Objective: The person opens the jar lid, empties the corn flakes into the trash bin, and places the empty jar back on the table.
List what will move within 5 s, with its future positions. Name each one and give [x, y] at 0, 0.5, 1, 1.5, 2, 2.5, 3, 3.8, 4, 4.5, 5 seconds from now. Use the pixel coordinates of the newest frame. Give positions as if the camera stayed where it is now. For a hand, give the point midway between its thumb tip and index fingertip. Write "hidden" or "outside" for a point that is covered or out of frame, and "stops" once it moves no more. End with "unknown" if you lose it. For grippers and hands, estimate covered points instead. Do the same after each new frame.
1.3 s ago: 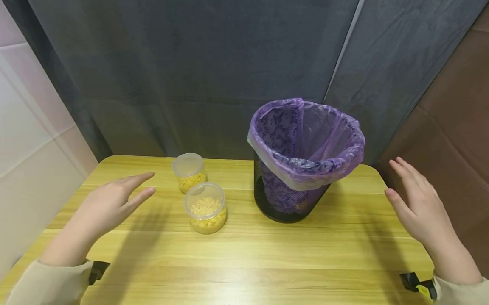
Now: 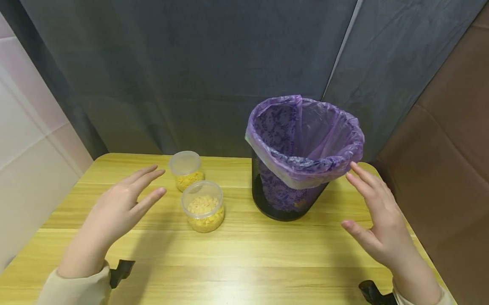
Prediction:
left hand: [156, 180] [161, 178] [168, 180] [171, 180] [168, 176] [175, 180] [185, 185] [196, 193] [197, 194] stops
right hand: [334, 197] [304, 210] [280, 208] [255, 203] [240, 199] [232, 200] [226, 203] [220, 210] [219, 212] [217, 215] [216, 217]

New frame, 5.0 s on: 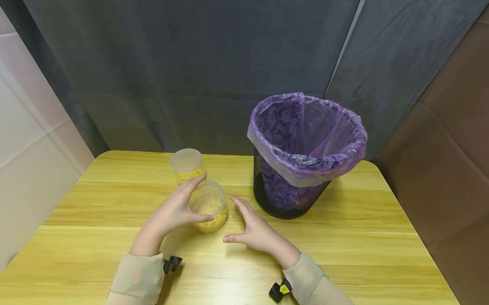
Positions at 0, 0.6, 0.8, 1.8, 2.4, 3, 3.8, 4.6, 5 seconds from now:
clear plastic jar of corn flakes: [209, 210] [212, 213] [213, 214] [219, 219] [224, 223] [239, 234] [254, 244] stops
round translucent jar lid: [206, 198] [210, 201] [211, 201] [217, 208] [223, 214] [238, 228] [254, 240] stops
left hand: [200, 195] [203, 197] [204, 198] [210, 205] [216, 212] [232, 227] [248, 239] [249, 241] [249, 245]
right hand: [217, 215] [218, 215] [218, 215] [219, 215] [223, 218] [236, 229] [249, 238] [250, 241] [251, 244]

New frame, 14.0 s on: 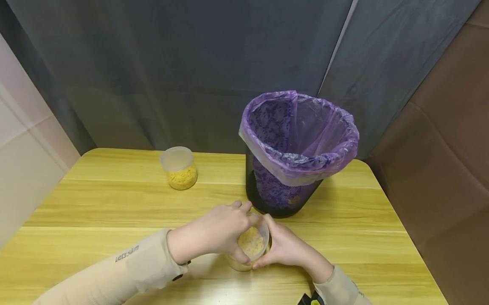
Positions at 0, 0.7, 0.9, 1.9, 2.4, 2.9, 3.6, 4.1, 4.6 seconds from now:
left hand: [245, 240] [243, 250] [241, 250] [244, 245] [245, 244] [246, 240] [248, 245] [243, 247] [246, 242]

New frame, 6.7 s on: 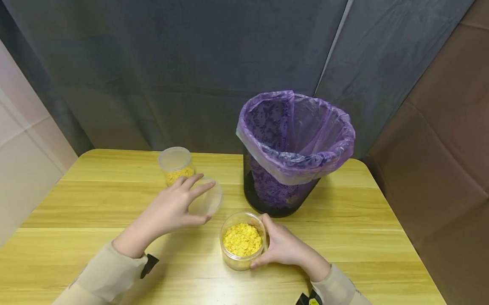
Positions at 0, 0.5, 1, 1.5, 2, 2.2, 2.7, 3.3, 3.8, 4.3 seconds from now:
clear plastic jar of corn flakes: [243, 241] [243, 241] [242, 242] [242, 241] [243, 241] [242, 241] [242, 243] [251, 240] [264, 231] [281, 222]
round translucent jar lid: [202, 198] [196, 208] [195, 217] [195, 220] stops
left hand: [203, 199] [196, 207] [196, 215] [196, 221] [195, 223] [195, 224] [194, 225] [198, 220] [202, 198] [212, 173]
right hand: [241, 242] [241, 242] [241, 242] [240, 241] [238, 237] [237, 238] [238, 240] [247, 237] [260, 230] [275, 222]

